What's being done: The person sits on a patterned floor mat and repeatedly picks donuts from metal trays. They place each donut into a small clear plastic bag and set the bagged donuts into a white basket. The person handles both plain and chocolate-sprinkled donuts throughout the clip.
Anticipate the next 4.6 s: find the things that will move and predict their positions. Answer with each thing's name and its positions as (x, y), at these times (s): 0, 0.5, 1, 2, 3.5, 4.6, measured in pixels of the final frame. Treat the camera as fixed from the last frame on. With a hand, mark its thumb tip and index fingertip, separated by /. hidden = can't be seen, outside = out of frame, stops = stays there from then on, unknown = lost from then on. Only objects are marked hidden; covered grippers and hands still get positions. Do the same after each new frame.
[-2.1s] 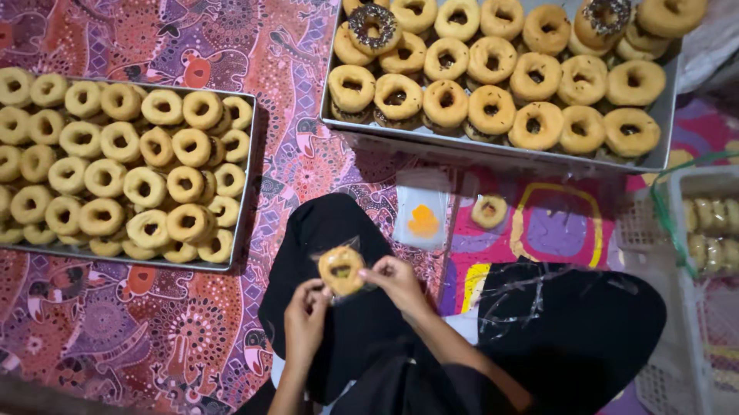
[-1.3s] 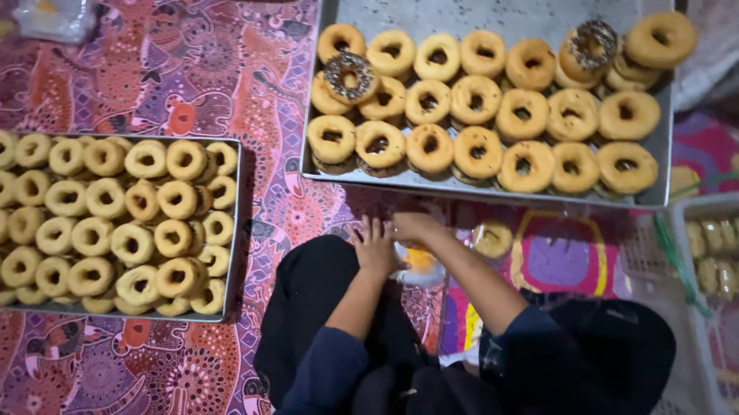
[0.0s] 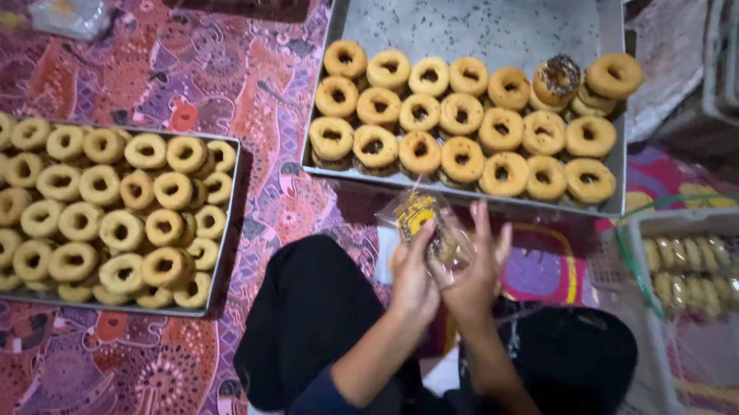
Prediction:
chocolate-sprinkled donut: (446, 244) (468, 319) outside (435, 278) hidden hidden
clear plastic bag with yellow logo: (416, 216) (467, 326) outside (435, 278) hidden hidden
left hand: (419, 222)/(428, 213) (459, 292)/(464, 273) (458, 385)/(477, 384) (413, 283)/(410, 276) (371, 238)/(362, 222) (383, 266)/(374, 225)
right hand: (424, 255)/(485, 203) (492, 280)/(487, 265) (517, 327)/(524, 284) (446, 285)/(447, 278) (513, 266)/(514, 256) (388, 238)/(388, 232)

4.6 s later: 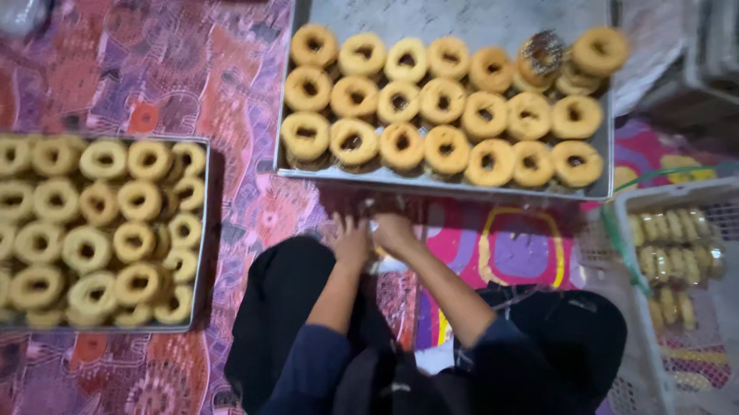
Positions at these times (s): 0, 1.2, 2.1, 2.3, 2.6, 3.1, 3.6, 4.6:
golden donut with sprinkled side: (576, 163) (563, 225) (472, 314) (474, 368) (468, 376) (401, 375) (341, 307) (472, 242)
clear plastic bag with yellow logo: hidden (431, 233) (476, 336) (479, 374) (479, 381) (400, 380) (342, 306) (472, 242)
left hand: (377, 255)/(363, 214) (391, 200)/(415, 195) (458, 289)/(460, 271) (459, 309)/(471, 301) (465, 351)/(473, 336) (379, 311)/(391, 312) (324, 335)/(323, 322) (364, 220)/(338, 204)
right hand: (379, 225)/(379, 218) (596, 227)/(564, 207) (500, 287)/(491, 280) (504, 315)/(499, 293) (518, 320)/(523, 284) (425, 301)/(405, 311) (350, 308)/(357, 287) (388, 245)/(386, 219)

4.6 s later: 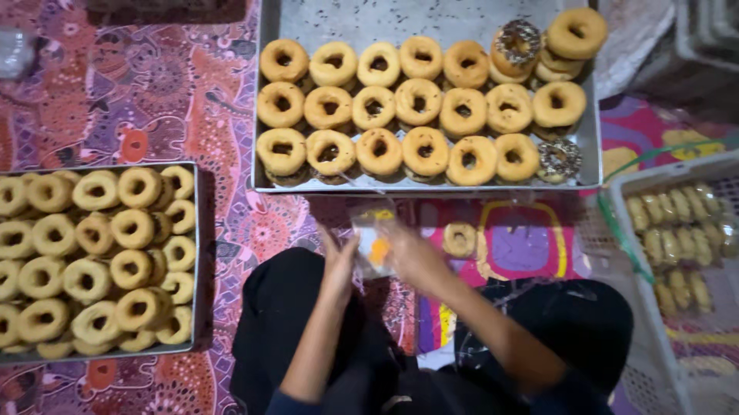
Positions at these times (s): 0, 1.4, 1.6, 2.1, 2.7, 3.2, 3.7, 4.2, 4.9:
golden donut with sprinkled side: (515, 157) (431, 286) (438, 350) (375, 333) (323, 319) (457, 243) (463, 246) stops
golden donut with sprinkled side: (471, 160) (471, 160) (471, 160) (471, 160) (471, 160) (471, 160) (471, 160) (471, 172) (437, 297)
clear plastic bag with yellow logo: hidden hidden hidden hidden hidden hidden hidden (344, 236) (406, 248)
left hand: (355, 235)/(330, 221) (428, 288)/(429, 269) (423, 304)/(434, 292) outside/(462, 411) (308, 343)/(306, 343) (377, 264)/(363, 242) (374, 257)/(355, 218) (328, 237)/(351, 227) (419, 265)/(404, 231)
right hand: (379, 259)/(375, 234) (446, 304)/(457, 284) (460, 298)/(455, 280) (479, 364)/(453, 301) (356, 318)/(358, 319) (465, 240)/(484, 226) (373, 226)/(373, 221) (451, 188)/(468, 178) (464, 297)/(444, 269)

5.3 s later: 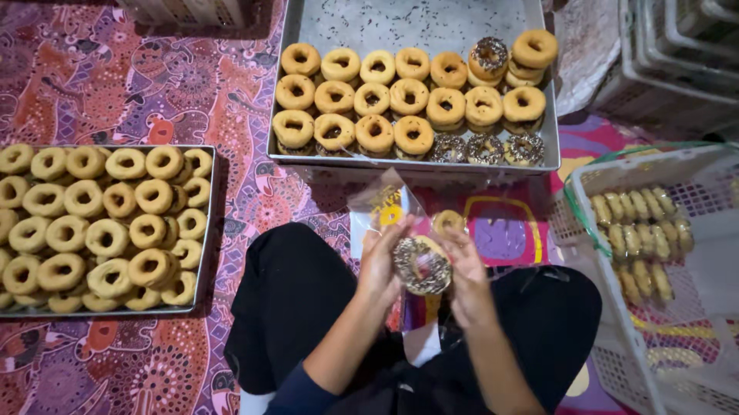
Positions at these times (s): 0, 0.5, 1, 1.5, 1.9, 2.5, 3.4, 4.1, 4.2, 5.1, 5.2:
golden donut with sprinkled side: (421, 264) (413, 265) (400, 248) (427, 326) (424, 294) (401, 309) (441, 227) outside outside hidden hidden
clear plastic bag with yellow logo: (390, 210) (393, 226) (403, 250) (445, 325) (428, 301) (405, 315) (440, 231) hidden hidden hidden hidden
left hand: (405, 227)/(399, 214) (402, 239)/(402, 233) (398, 247)/(402, 234) (424, 300)/(435, 288) (424, 283)/(420, 238) (385, 292)/(403, 267) (419, 237)/(417, 229) (442, 268)/(437, 246) (433, 269)/(430, 249) (360, 255)/(344, 215) (354, 245)/(338, 213)
right hand: (436, 256)/(439, 232) (414, 284)/(436, 252) (419, 235)/(413, 227) (466, 266)/(468, 259) (440, 294)/(437, 280) (419, 328)/(410, 302) (441, 237)/(451, 232) (735, 286)/outside (737, 279)/outside (349, 229)/(353, 227) (355, 225)/(358, 222)

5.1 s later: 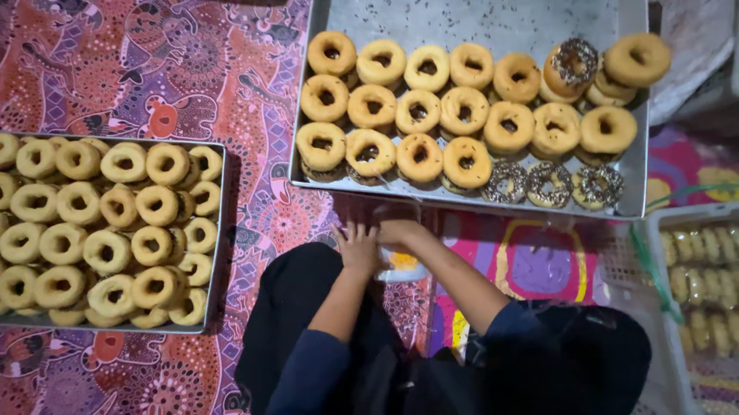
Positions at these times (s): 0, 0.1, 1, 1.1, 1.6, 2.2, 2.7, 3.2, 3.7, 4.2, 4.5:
golden donut with sprinkled side: (466, 163) (466, 163) (451, 298) (445, 290) (453, 272) (461, 361) (486, 358) (364, 299) (454, 255) (474, 241) (474, 241)
clear plastic bag with yellow logo: hidden hidden (410, 242) (427, 244) (439, 267) (463, 362) (486, 359) (363, 297) (454, 254) hidden hidden
left hand: (389, 270)/(374, 224) (383, 259)/(368, 221) (382, 226)/(407, 203) (419, 248)/(431, 218) (453, 291)/(465, 278) (441, 330)/(455, 329) outside (345, 329)/(345, 326) (385, 296)/(378, 266) (391, 255)/(377, 212) (369, 218)/(350, 209)
right hand: (378, 238)/(382, 234) (385, 237)/(389, 232) (484, 287)/(457, 268) (471, 294)/(451, 276) (464, 300)/(496, 254) (490, 368)/(483, 346) (504, 385)/(498, 358) (400, 299)/(393, 294) (457, 266)/(469, 257) (376, 228)/(375, 222) (374, 266)/(371, 238)

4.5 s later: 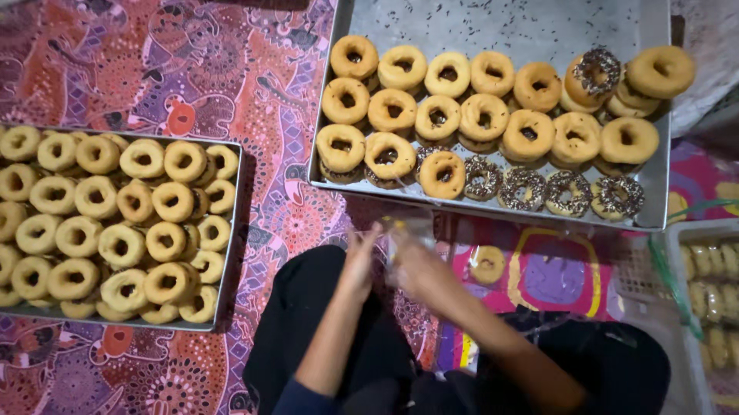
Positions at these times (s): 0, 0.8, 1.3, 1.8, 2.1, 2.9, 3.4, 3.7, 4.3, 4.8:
metal tray full of plain donuts: (113, 227) (113, 227) (113, 227) (113, 227) (113, 227) (100, 180) (103, 196) (150, 204) (165, 203) (186, 146)
golden donut with sprinkled side: (389, 154) (412, 295) (455, 303) (450, 396) (427, 350) (421, 316) (404, 319) (397, 316) (400, 327) (412, 351)
clear plastic bag with yellow logo: (398, 236) (384, 242) (442, 264) (448, 382) (427, 347) (423, 315) (405, 319) (399, 316) (401, 326) (413, 349)
left hand: (378, 234)/(358, 226) (359, 232)/(379, 211) (441, 279)/(438, 246) (182, 304)/(142, 327) (171, 312)/(187, 313) (177, 223)/(173, 217) (183, 232)/(182, 235) (232, 246)/(220, 243) (63, 369)/(99, 313) (143, 282)/(143, 264)
right hand: (385, 280)/(382, 252) (446, 282)/(419, 259) (471, 330)/(480, 272) (449, 343)/(445, 336) (453, 338)/(448, 333) (459, 310)/(450, 309) (434, 308)/(426, 308) (433, 308)/(423, 308) (431, 315)/(422, 314) (439, 334)/(434, 331)

